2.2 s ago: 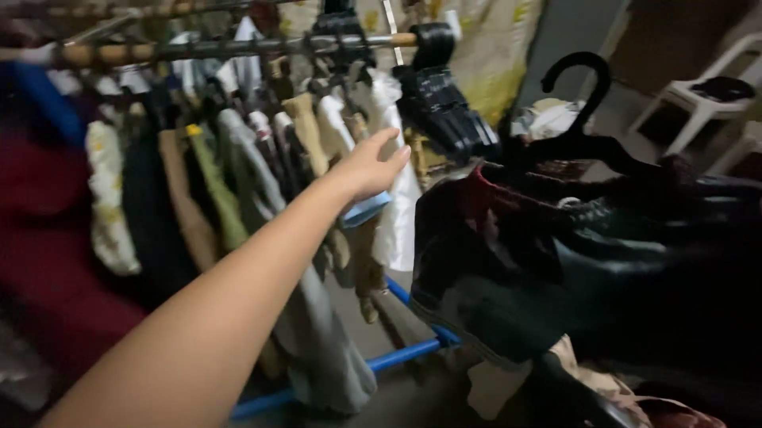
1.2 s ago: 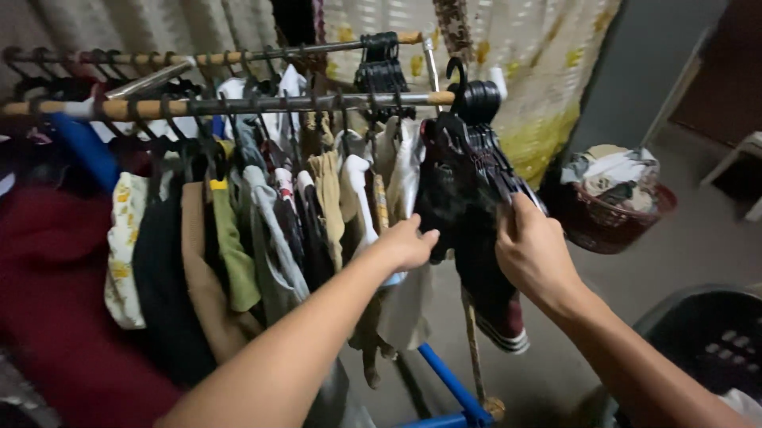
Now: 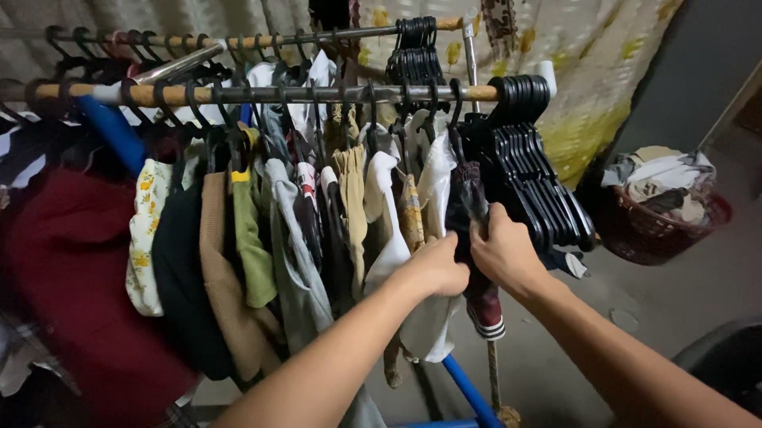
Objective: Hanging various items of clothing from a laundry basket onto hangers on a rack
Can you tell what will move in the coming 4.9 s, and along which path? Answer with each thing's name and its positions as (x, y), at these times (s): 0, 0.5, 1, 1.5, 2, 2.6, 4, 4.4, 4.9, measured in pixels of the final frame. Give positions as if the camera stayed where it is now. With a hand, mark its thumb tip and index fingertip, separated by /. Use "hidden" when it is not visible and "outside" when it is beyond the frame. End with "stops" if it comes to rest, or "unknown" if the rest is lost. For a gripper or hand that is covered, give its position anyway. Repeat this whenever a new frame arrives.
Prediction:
dark shirt with maroon striped cuffs: (472, 226) (467, 261) stops
left hand: (459, 268)/(447, 236) (432, 309)/(437, 285) (415, 310)/(415, 269) (539, 388)/(539, 290) outside outside outside (495, 375)/(510, 360) (273, 366)/(321, 358)
right hand: (473, 224)/(490, 224) (489, 270)/(510, 245) (496, 314)/(512, 287) (589, 418)/(649, 363) outside outside outside outside (534, 344)/(504, 337)

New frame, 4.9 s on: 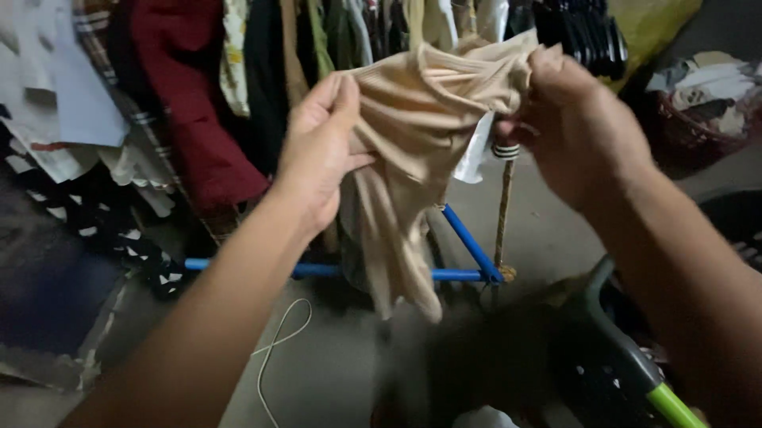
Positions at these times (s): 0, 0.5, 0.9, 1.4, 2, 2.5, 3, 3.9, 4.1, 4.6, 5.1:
beige ribbed top: (417, 149) (372, 189) (376, 177) (410, 171) (405, 195) (435, 177) (438, 189) (459, 112) (464, 106) (439, 117) (411, 169)
black plastic hanger: hidden hidden hidden hidden hidden hidden hidden (572, 6) (577, 0) outside (648, 89)
left hand: (353, 79)/(382, 86) (412, 55)/(388, 66) (330, 58)/(333, 32) (267, 89)/(277, 84) (233, 112)/(235, 105) (266, 109)/(254, 112) (378, 44)/(398, 49) outside outside outside (392, 57)/(388, 23)
right hand: (535, 67)/(514, 76) outside/(451, 11) outside (516, 2)/(503, 18) (616, 99)/(592, 59) (647, 52)/(602, 55) (576, 103)/(565, 108) (549, 35)/(581, 12) (560, 27)/(578, 23) (573, 16)/(589, 8) (644, 103)/(654, 107)

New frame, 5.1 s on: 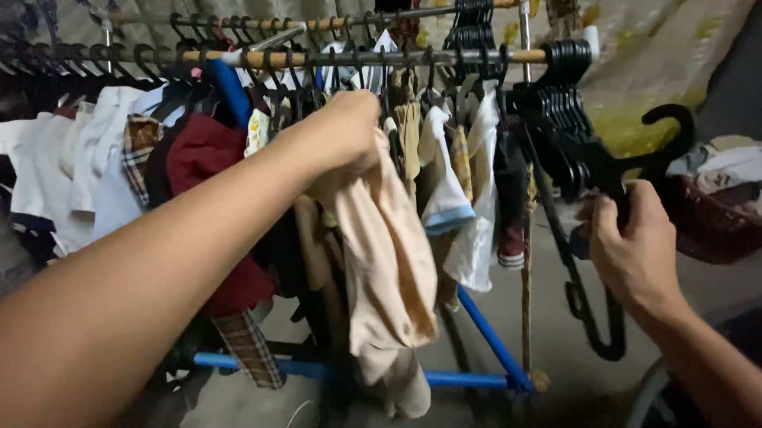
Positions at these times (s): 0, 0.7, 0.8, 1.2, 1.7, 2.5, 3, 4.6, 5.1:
beige ribbed top: (387, 262) (327, 259) (327, 262) (325, 273) (296, 297) (379, 304) (354, 300) (428, 324) (561, 341)
black plastic hanger: (601, 184) (474, 191) (443, 190) (421, 206) (416, 144) (424, 95) (399, 50) (453, 119) (590, 157)
left hand: (362, 169)/(359, 141) (312, 115)/(323, 132) (308, 98)/(327, 116) (221, 65)/(230, 75) (173, 164)/(200, 173) (232, 145)/(252, 140) (229, 157)/(253, 158) (291, 190)/(311, 189) (389, 191)/(389, 180)
right hand: (598, 197)/(612, 200) (438, 215)/(445, 206) (414, 225)/(413, 217) (422, 251)/(416, 241) (433, 188)/(429, 192) (448, 128)/(442, 119) (539, 70)/(513, 53) unknown

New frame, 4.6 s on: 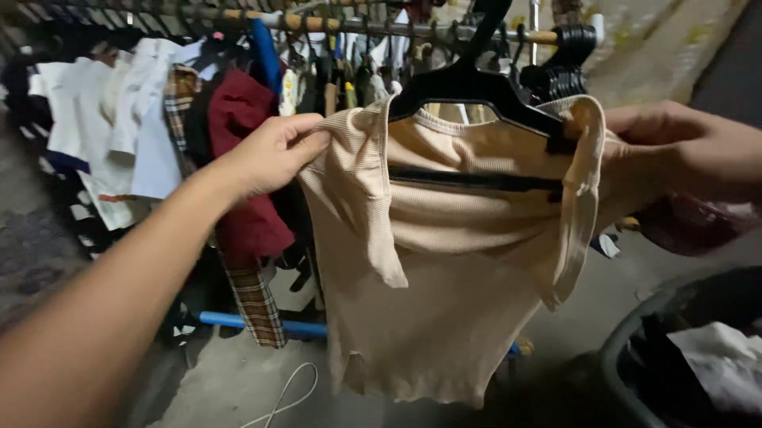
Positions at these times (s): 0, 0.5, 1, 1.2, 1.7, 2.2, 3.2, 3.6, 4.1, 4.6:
beige ribbed top: (446, 250) (551, 267) (637, 281) (651, 239) (629, 150) (565, 138) (542, 140) (547, 119) (544, 128) (544, 128)
black plastic hanger: (467, 89) (576, 127) (674, 161) (665, 141) (620, 82) (563, 61) (544, 81) (544, 73) (540, 81) (540, 81)
left hand: (330, 140)/(344, 143) (403, 155)/(402, 147) (493, 149)/(490, 124) (517, 145)/(515, 114) (519, 149)/(515, 121) (512, 159)/(521, 129) (520, 167)/(517, 150) (529, 178)/(531, 175) (531, 158)/(533, 162) (529, 152)/(529, 156)

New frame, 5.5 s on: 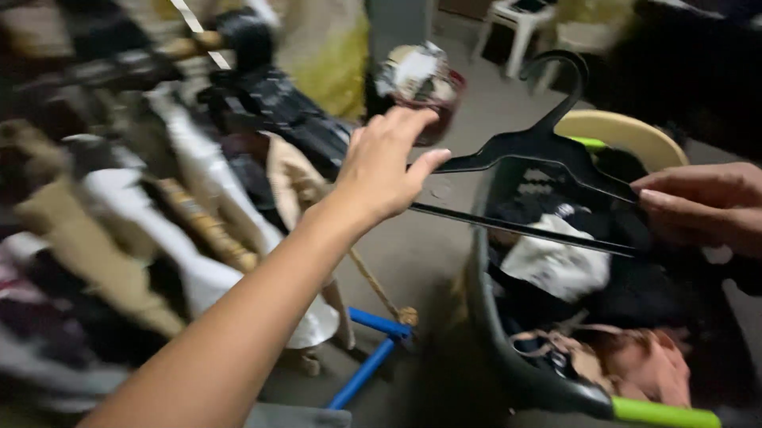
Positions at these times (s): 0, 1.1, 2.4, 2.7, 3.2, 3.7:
black plastic hanger: hidden outside (672, 208) (636, 203) (623, 186) (666, 188)
pink camisole: (637, 363) (640, 370) (627, 297) (606, 299) (693, 290) (726, 396)
left hand: (438, 151)/(429, 117) (628, 339)/(615, 334) (621, 247)/(602, 236) (614, 244)/(591, 244) (645, 190)/(599, 186) (561, 108)/(532, 128)

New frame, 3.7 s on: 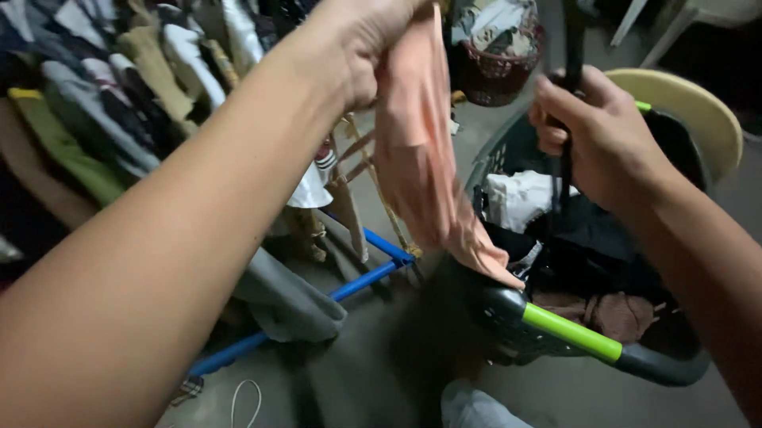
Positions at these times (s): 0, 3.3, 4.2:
black plastic hanger: (569, 89) (145, 16) (73, 99)
pink camisole: (426, 155) (248, 261) (223, 297)
left hand: outside/(453, 11) outside outside
right hand: (539, 88)/(546, 93) (305, 17)/(295, 10) (325, 258)/(329, 267)

